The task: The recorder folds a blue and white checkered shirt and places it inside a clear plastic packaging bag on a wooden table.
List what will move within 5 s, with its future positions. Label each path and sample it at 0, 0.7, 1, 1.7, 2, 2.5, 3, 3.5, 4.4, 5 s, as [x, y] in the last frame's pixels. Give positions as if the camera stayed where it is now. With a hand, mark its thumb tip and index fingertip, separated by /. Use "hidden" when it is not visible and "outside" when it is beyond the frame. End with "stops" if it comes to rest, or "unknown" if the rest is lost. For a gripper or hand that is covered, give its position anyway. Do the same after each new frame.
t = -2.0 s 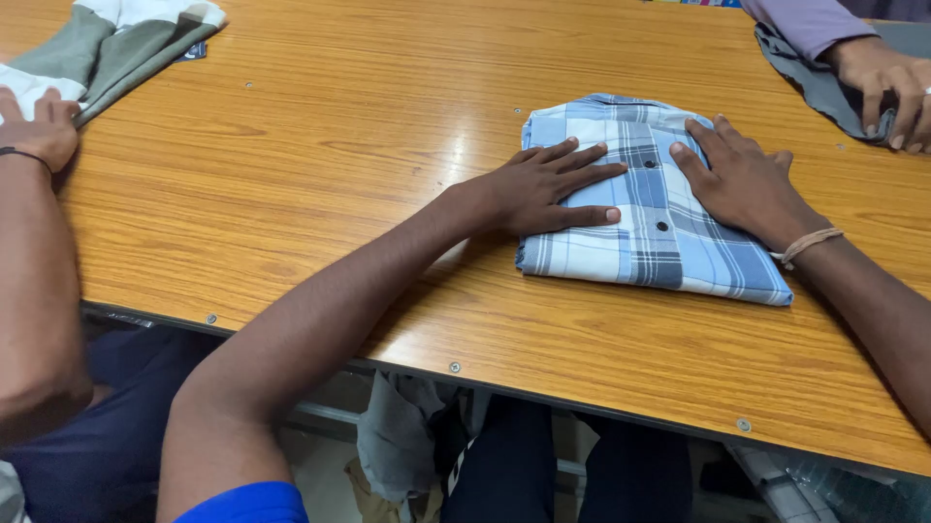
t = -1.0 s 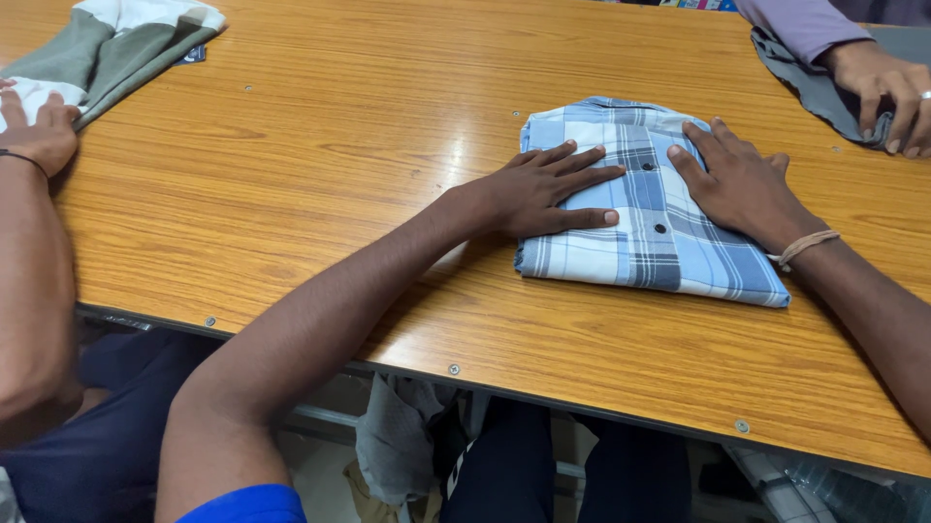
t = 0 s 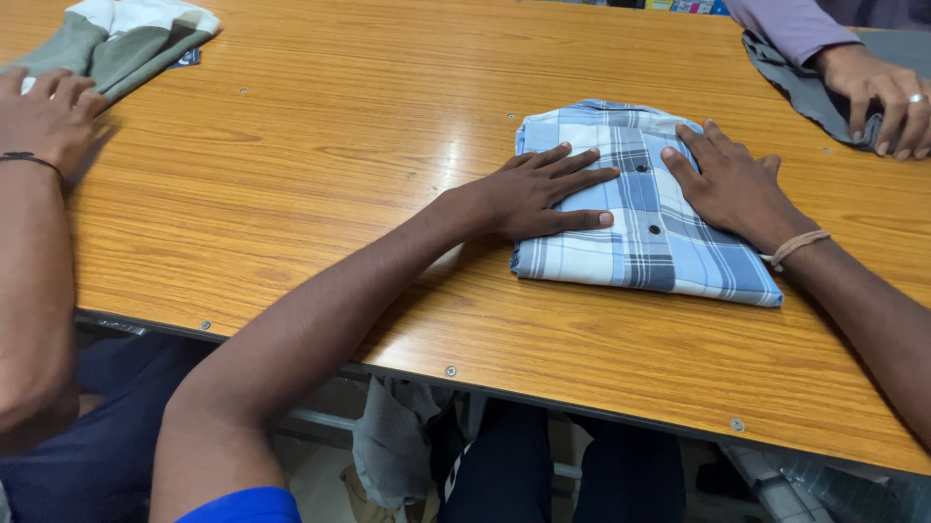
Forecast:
right hand: [668, 157]/[681, 127] [667, 158]/[682, 128] [668, 158]/[683, 127] [669, 157]/[683, 128] [668, 156]/[683, 127] [667, 159]/[681, 128] [667, 155]/[681, 125] [667, 156]/[681, 127] [626, 172]/[630, 136] [626, 178]/[649, 133]

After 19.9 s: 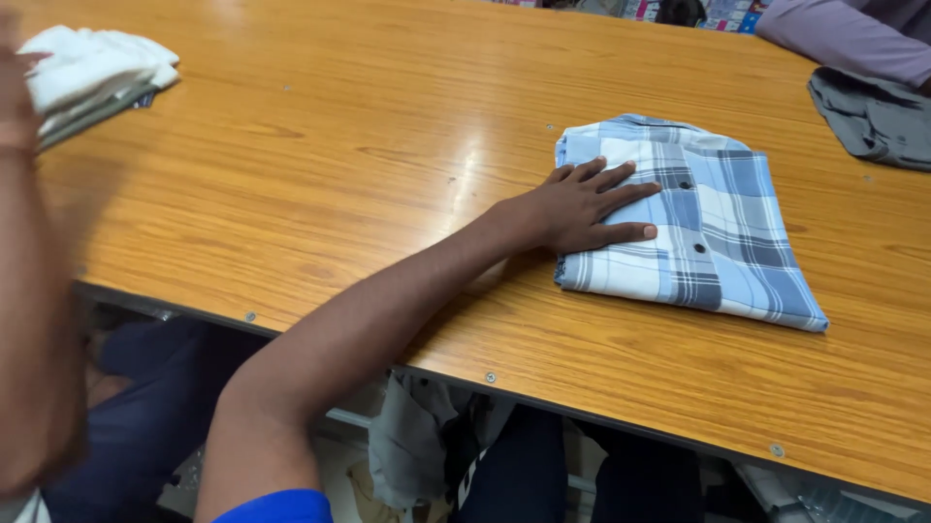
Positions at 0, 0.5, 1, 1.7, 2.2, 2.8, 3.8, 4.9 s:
blue and white checkered shirt: [684, 222] [684, 222] [684, 222] [684, 222] [684, 222] [684, 222] [684, 222] [715, 193]
left hand: [646, 238]/[653, 184] [642, 236]/[649, 184] [646, 237]/[657, 186] [637, 232]/[646, 187] [648, 229]/[647, 185] [651, 246]/[642, 186] [641, 240]/[638, 175] [693, 241]/[699, 193]

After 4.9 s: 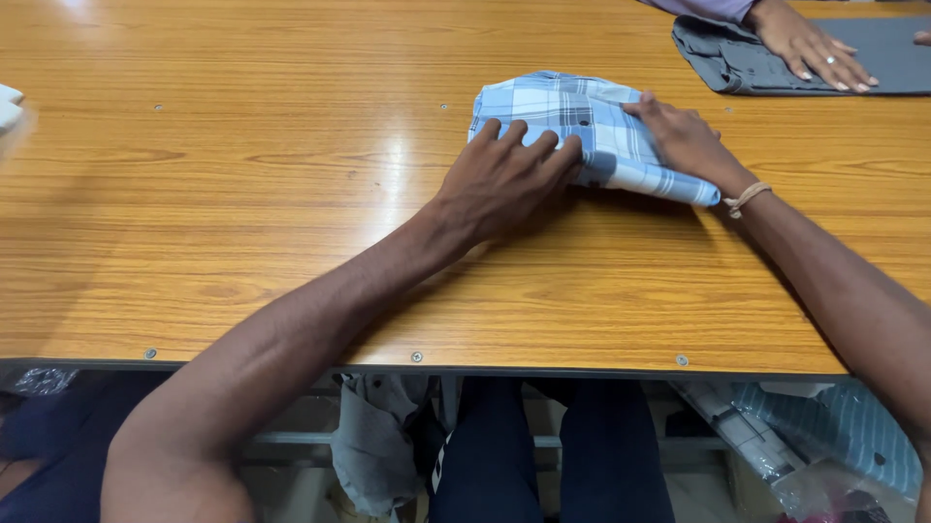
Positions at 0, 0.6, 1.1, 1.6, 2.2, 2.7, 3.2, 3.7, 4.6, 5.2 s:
blue and white checkered shirt: [589, 138] [574, 72] [578, 65] [590, 126] [556, 192] stops
left hand: [569, 183]/[566, 138] [487, 57]/[478, 64] [456, 38]/[459, 54] [446, 49]/[438, 40] [484, 144]/[440, 140] [484, 145]/[452, 131] [473, 150]/[453, 131] [471, 145]/[457, 135] stops
right hand: [644, 95]/[627, 112] [683, 78]/[655, 90] [657, 83]/[673, 70] [745, 3]/outside [684, 51]/outside [627, 97]/[695, 7] [607, 129]/[631, 125] [605, 135]/[629, 126] stops

